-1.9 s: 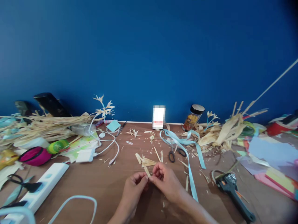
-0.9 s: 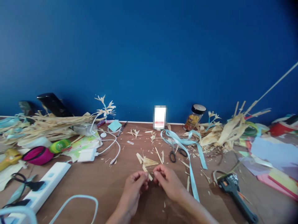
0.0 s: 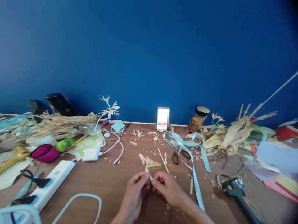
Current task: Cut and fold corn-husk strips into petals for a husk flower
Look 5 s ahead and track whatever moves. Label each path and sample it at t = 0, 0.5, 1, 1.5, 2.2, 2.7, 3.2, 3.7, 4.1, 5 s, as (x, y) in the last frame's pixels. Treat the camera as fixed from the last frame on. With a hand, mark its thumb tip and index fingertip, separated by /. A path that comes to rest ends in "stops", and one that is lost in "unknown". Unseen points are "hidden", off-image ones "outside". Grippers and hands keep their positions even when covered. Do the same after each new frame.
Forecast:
folded corn-husk strip: (149, 175) (147, 175) (139, 176) (137, 178) (137, 178) (137, 178) (140, 174) stops
left hand: (148, 174)/(148, 175) (146, 174)/(146, 176) (138, 174)/(139, 176) (136, 174)/(137, 176) (136, 175)/(137, 177) (136, 175)/(137, 177) (137, 172)/(139, 171) (137, 172)/(139, 171) stops
right hand: (151, 180)/(154, 186) (149, 182)/(150, 186) (146, 160)/(145, 162) (143, 154)/(143, 155) (140, 160)/(140, 159) (139, 158)/(139, 157) (139, 170)/(141, 165) (141, 170)/(143, 166) stops

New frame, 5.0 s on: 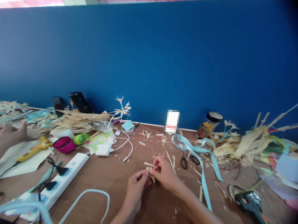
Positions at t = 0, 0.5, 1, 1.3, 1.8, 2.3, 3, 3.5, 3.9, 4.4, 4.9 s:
folded corn-husk strip: (151, 175) (150, 174) (151, 175) (151, 175) (151, 176) (144, 176) (146, 178) (158, 162) (167, 160) (167, 160) (167, 163)
left hand: (149, 172)/(151, 172) (149, 171)/(150, 173) (149, 172)/(151, 173) (149, 172)/(151, 173) (148, 172)/(151, 174) (144, 172)/(145, 179) (145, 172)/(147, 177) (157, 160)/(158, 162) (167, 159)/(169, 160) (167, 160)/(169, 160) (166, 161)/(167, 161)
right hand: (152, 171)/(154, 167) (153, 168)/(153, 167) (149, 173)/(150, 170) (149, 173)/(151, 169) (149, 174)/(151, 167) (151, 164)/(150, 163) (151, 163)/(148, 163) (163, 159)/(163, 160) (169, 159)/(169, 162) (169, 160)/(169, 162) (170, 161)/(167, 162)

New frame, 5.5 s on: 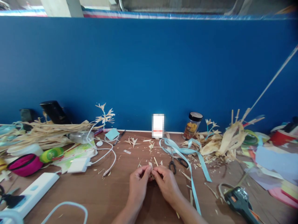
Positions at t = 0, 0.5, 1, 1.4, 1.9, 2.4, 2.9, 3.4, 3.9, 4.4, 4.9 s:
left hand: (151, 168)/(153, 165) (154, 170)/(155, 164) (153, 169)/(154, 165) (153, 168)/(154, 166) (153, 168)/(155, 169) (152, 168)/(155, 168) (152, 169)/(155, 170) (154, 169)/(156, 168) (154, 170)/(156, 167) (151, 168)/(152, 167) (155, 170)/(159, 169)
right hand: (154, 170)/(152, 179) (156, 166)/(153, 171) (155, 166)/(153, 173) (154, 168)/(153, 177) (154, 170)/(156, 165) (154, 170)/(156, 166) (155, 169)/(155, 169) (154, 168)/(155, 169) (156, 170)/(155, 171) (154, 171)/(153, 170) (155, 172)/(154, 176)

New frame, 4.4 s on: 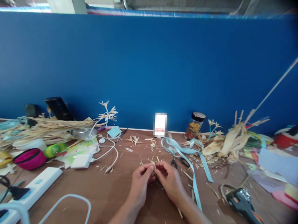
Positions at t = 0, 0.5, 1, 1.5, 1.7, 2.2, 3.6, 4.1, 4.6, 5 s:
left hand: (153, 166)/(155, 166) (157, 168)/(161, 167) (158, 168)/(161, 172) (157, 168)/(160, 168) (157, 168)/(159, 167) (158, 171)/(159, 173) (154, 166)/(155, 168) (151, 165)/(152, 164) (153, 166)/(155, 163) (153, 167)/(155, 166)
right hand: (157, 169)/(155, 169) (157, 170)/(156, 174) (157, 170)/(155, 173) (157, 170)/(156, 175) (157, 170)/(158, 175) (157, 170)/(156, 175) (156, 168)/(156, 174) (158, 167)/(155, 165) (157, 169)/(151, 162) (158, 167)/(154, 162)

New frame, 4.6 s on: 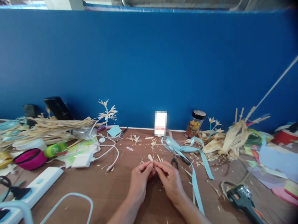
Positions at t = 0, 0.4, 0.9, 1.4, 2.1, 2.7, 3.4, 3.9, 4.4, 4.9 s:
folded corn-husk strip: (152, 161) (152, 162) (155, 164) (157, 168) (161, 170) (161, 170) (158, 166) (156, 170) (156, 172) (156, 173)
left hand: (154, 164)/(155, 162) (154, 165)/(155, 164) (158, 168)/(159, 167) (160, 169)/(161, 172) (161, 176)/(161, 177) (160, 173)/(162, 174) (156, 168)/(159, 167) (156, 168)/(159, 169) (155, 172)/(159, 170) (155, 172)/(160, 169)
right hand: (158, 167)/(152, 161) (159, 166)/(155, 160) (159, 166)/(156, 162) (159, 164)/(158, 168) (163, 170)/(160, 170) (163, 166)/(161, 168) (159, 166)/(158, 168) (157, 172)/(156, 174) (157, 173)/(156, 175) (158, 174)/(157, 175)

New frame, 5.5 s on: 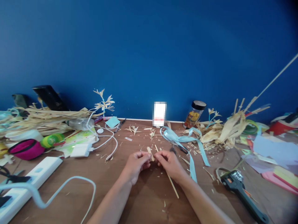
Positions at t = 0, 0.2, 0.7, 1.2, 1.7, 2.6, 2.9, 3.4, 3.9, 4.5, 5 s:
folded corn-husk strip: (151, 154) (150, 154) (150, 153) (152, 152) (151, 152) (151, 152) (151, 153) (154, 156) (154, 156) (158, 164) (158, 160)
left hand: (152, 155)/(151, 157) (151, 154)/(150, 155) (152, 154)/(151, 155) (153, 154)/(153, 152) (152, 154)/(153, 152) (152, 154)/(154, 152) (153, 155)/(154, 154) (156, 159)/(159, 162) (157, 158)/(159, 160) (158, 160)/(158, 162) (159, 160)/(159, 161)
right hand: (157, 155)/(155, 160) (157, 154)/(155, 160) (156, 157)/(152, 161) (155, 157)/(155, 163) (155, 158)/(153, 163) (156, 158)/(150, 151) (157, 157)/(152, 152) (155, 155)/(155, 154) (156, 155)/(155, 153) (157, 153)/(159, 159) (157, 153)/(160, 158)

